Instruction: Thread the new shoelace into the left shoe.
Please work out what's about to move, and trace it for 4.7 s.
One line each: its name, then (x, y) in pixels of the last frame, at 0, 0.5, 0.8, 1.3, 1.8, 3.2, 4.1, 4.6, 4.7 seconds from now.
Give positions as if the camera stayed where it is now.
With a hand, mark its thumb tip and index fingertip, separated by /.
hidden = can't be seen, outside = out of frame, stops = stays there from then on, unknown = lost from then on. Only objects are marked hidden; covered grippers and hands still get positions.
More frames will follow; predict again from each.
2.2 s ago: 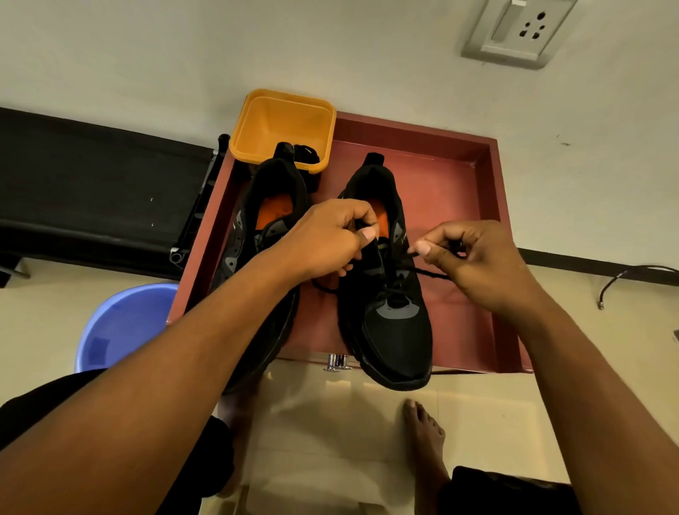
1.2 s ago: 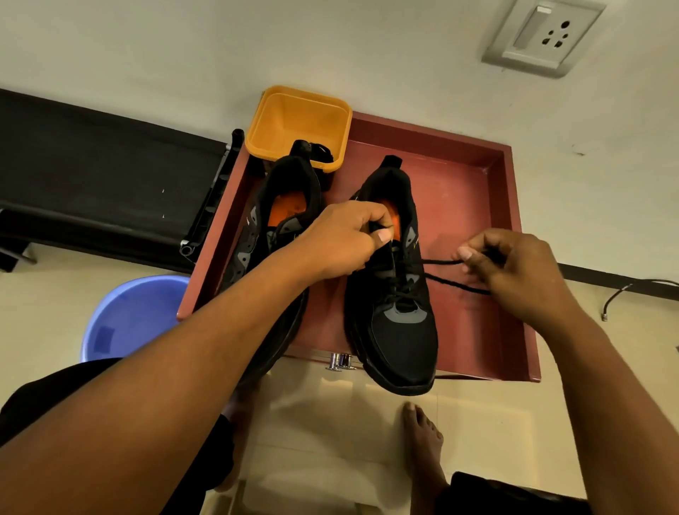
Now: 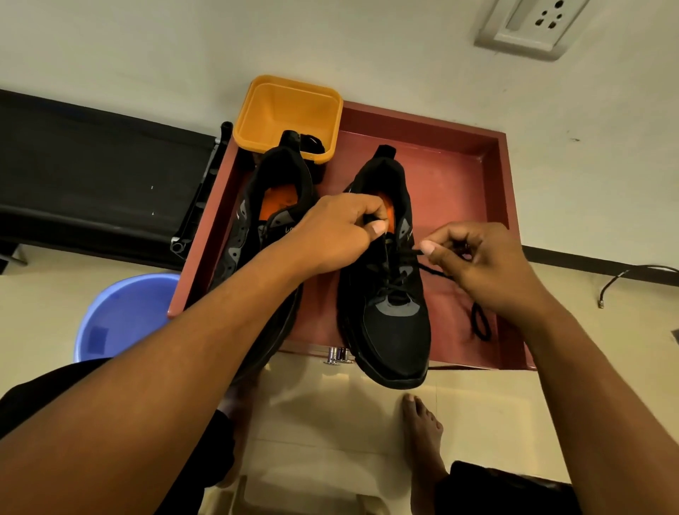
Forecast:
black sneaker with orange insole: (385, 280) (389, 281) (387, 276) (388, 279) (387, 280) (402, 293) (391, 284) stops
black shoelace: (417, 263) (426, 264) (424, 282) (411, 285) (415, 277) (430, 246) (396, 276) (405, 280) (402, 285)
left hand: (382, 223)/(384, 235) (384, 224)/(385, 234) (403, 223)/(396, 214) (357, 278)/(379, 194) (347, 287)/(347, 295) (436, 273)/(446, 214) (361, 269)/(351, 278) (390, 285)/(385, 281) (404, 287)/(397, 280)
right hand: (425, 250)/(419, 252) (452, 250)/(456, 269) (373, 371)/(355, 374) (420, 284)/(427, 268) (455, 287)/(454, 288) (465, 246)/(447, 240) (446, 274)/(448, 278) (433, 278)/(426, 273) (414, 284)/(415, 276)

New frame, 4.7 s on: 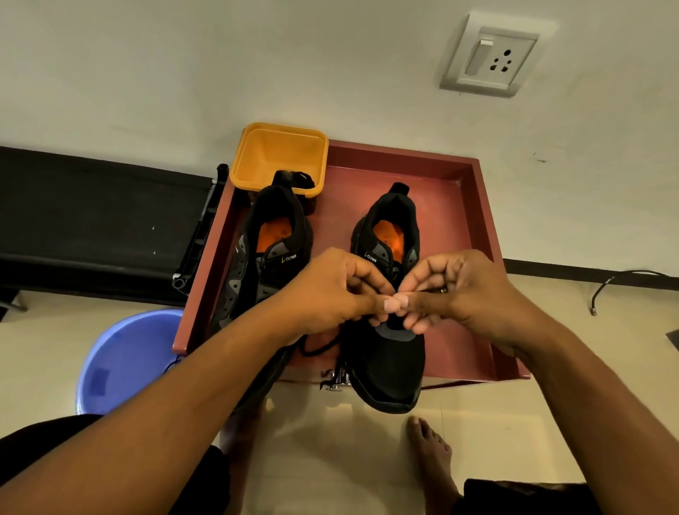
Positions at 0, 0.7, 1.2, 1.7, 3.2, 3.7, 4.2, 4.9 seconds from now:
black sneaker with orange insole: (384, 303) (384, 303) (384, 303) (382, 306) (377, 311) stops
black shoelace: (394, 304) (392, 283) (389, 283) (386, 286) (387, 285) (388, 288) (385, 291) (387, 297)
left hand: (395, 305)/(388, 300) (373, 276)/(370, 278) (376, 269)/(371, 271) (379, 270)/(371, 269) (373, 230)/(375, 260) (376, 216)/(381, 258) (372, 212)/(374, 261) (381, 210)/(386, 260)
right hand: (404, 302)/(405, 295) (415, 264)/(408, 259) (399, 268)/(391, 264) (389, 273)/(388, 276) (429, 254)/(410, 262) (413, 247)/(399, 263) (397, 273)/(397, 271) (414, 270)/(405, 279)

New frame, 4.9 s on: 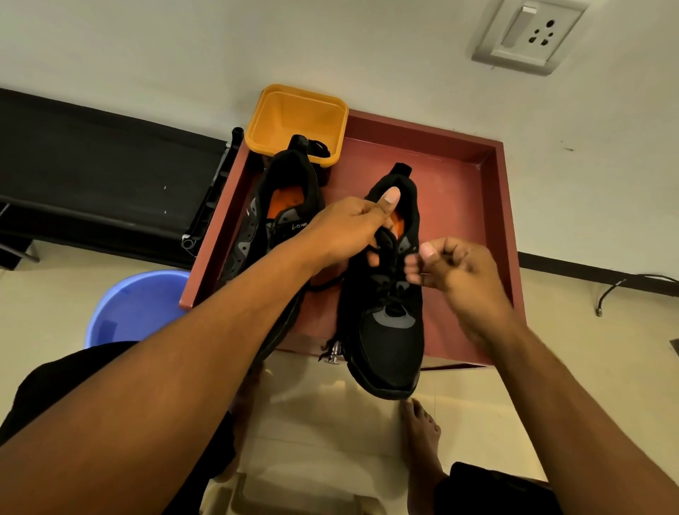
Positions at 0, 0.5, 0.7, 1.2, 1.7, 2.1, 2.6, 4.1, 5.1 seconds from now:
black sneaker with orange insole: (384, 290) (387, 290) (389, 289) (399, 291) (392, 292) stops
black shoelace: (395, 274) (401, 270) (410, 269) (415, 274) (424, 269) (427, 264) (413, 267) (427, 268) (368, 304)
left hand: (398, 183)/(398, 237) (400, 189)/(398, 237) (389, 219)/(384, 243) (394, 224)/(382, 246) (395, 222)/(375, 244) (395, 224)/(378, 247) (395, 222)/(374, 242) (396, 221)/(376, 247) (412, 272)/(378, 294)
right hand: (426, 249)/(415, 257) (414, 257)/(415, 252) (442, 262)/(444, 266) (448, 264)/(448, 267) (447, 257)/(442, 254) (450, 271)/(451, 269) (437, 263)/(427, 255) (438, 257)/(441, 270) (379, 350)/(356, 331)

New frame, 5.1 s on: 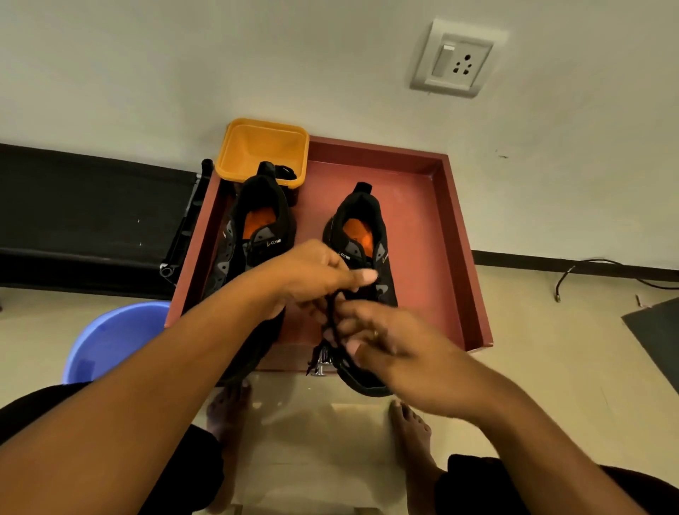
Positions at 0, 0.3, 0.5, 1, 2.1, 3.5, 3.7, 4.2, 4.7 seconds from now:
black shoelace: (342, 303) (350, 291) (344, 283) (382, 281) (412, 255) (399, 248) (393, 254) (396, 292) (388, 288)
left hand: (377, 271)/(351, 294) (325, 273)/(319, 291) (329, 278)/(322, 292) (331, 282)/(326, 282) (416, 260)/(418, 257) (393, 257)/(389, 261) (382, 231)/(383, 236) (363, 250)/(373, 258) (373, 268)/(375, 261)
right hand: (355, 342)/(333, 327) (374, 288)/(381, 305) (352, 280)/(374, 297) (431, 263)/(418, 261) (428, 251)/(424, 252) (413, 218)/(415, 201) (425, 205)/(426, 196) (411, 267)/(406, 264) (397, 272)/(394, 267)

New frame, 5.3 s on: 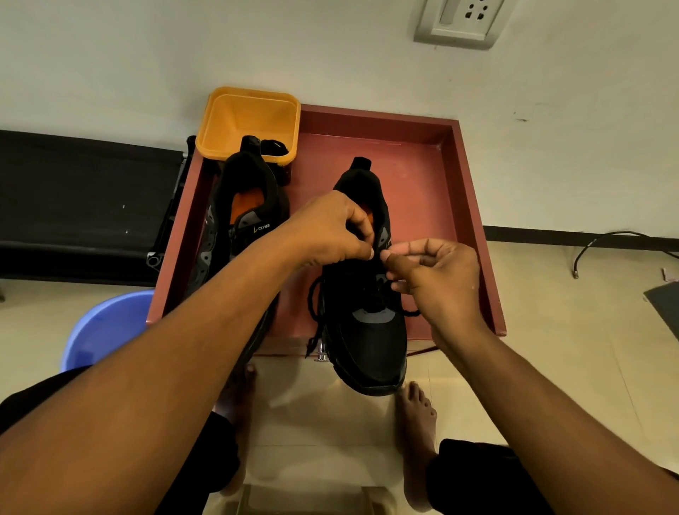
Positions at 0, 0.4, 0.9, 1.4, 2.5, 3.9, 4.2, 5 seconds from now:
black sneaker with orange insole: (363, 286) (365, 287) (373, 287) (369, 286) (364, 277) (371, 276) (377, 269) (376, 270)
black shoelace: (379, 272) (393, 266) (405, 262) (391, 262) (370, 254) (375, 259) (385, 253) (387, 249)
left hand: (373, 254)/(371, 249) (379, 253)/(375, 251) (381, 249)/(386, 245) (366, 247)/(371, 245) (345, 237)/(341, 234) (361, 230)/(360, 236) (358, 243)/(352, 246) (371, 242)/(369, 243)
right hand: (388, 253)/(393, 253) (395, 241)/(392, 254) (393, 235)/(401, 248) (396, 240)/(400, 254) (390, 233)/(397, 249) (400, 228)/(402, 244) (410, 224)/(413, 238) (408, 222)/(410, 240)

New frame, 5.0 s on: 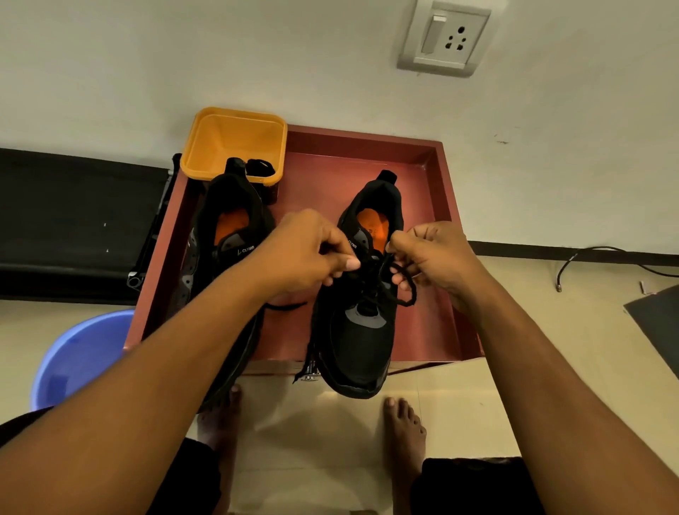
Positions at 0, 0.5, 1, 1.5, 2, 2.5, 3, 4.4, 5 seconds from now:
black sneaker with orange insole: (361, 291) (359, 290) (359, 290) (357, 289) (359, 287) (369, 305) (379, 307) (356, 267) (356, 267)
black shoelace: (371, 271) (351, 252) (361, 266) (350, 240) (385, 297) (413, 290) (420, 294) (380, 277) (387, 265)
left hand: (356, 264)/(354, 265) (312, 236)/(314, 237) (332, 225)/(330, 247) (297, 191)/(306, 216) (380, 325)/(385, 349) (362, 290)/(350, 276) (402, 316)/(373, 299) (345, 281)/(332, 295) (376, 276)/(365, 251)
right hand: (392, 243)/(395, 260) (394, 244)/(395, 259) (392, 245)/(394, 261) (389, 243)/(392, 259) (376, 270)/(379, 275) (478, 296)/(460, 286) (449, 294)/(431, 285) (392, 256)/(385, 266) (404, 252)/(399, 252)

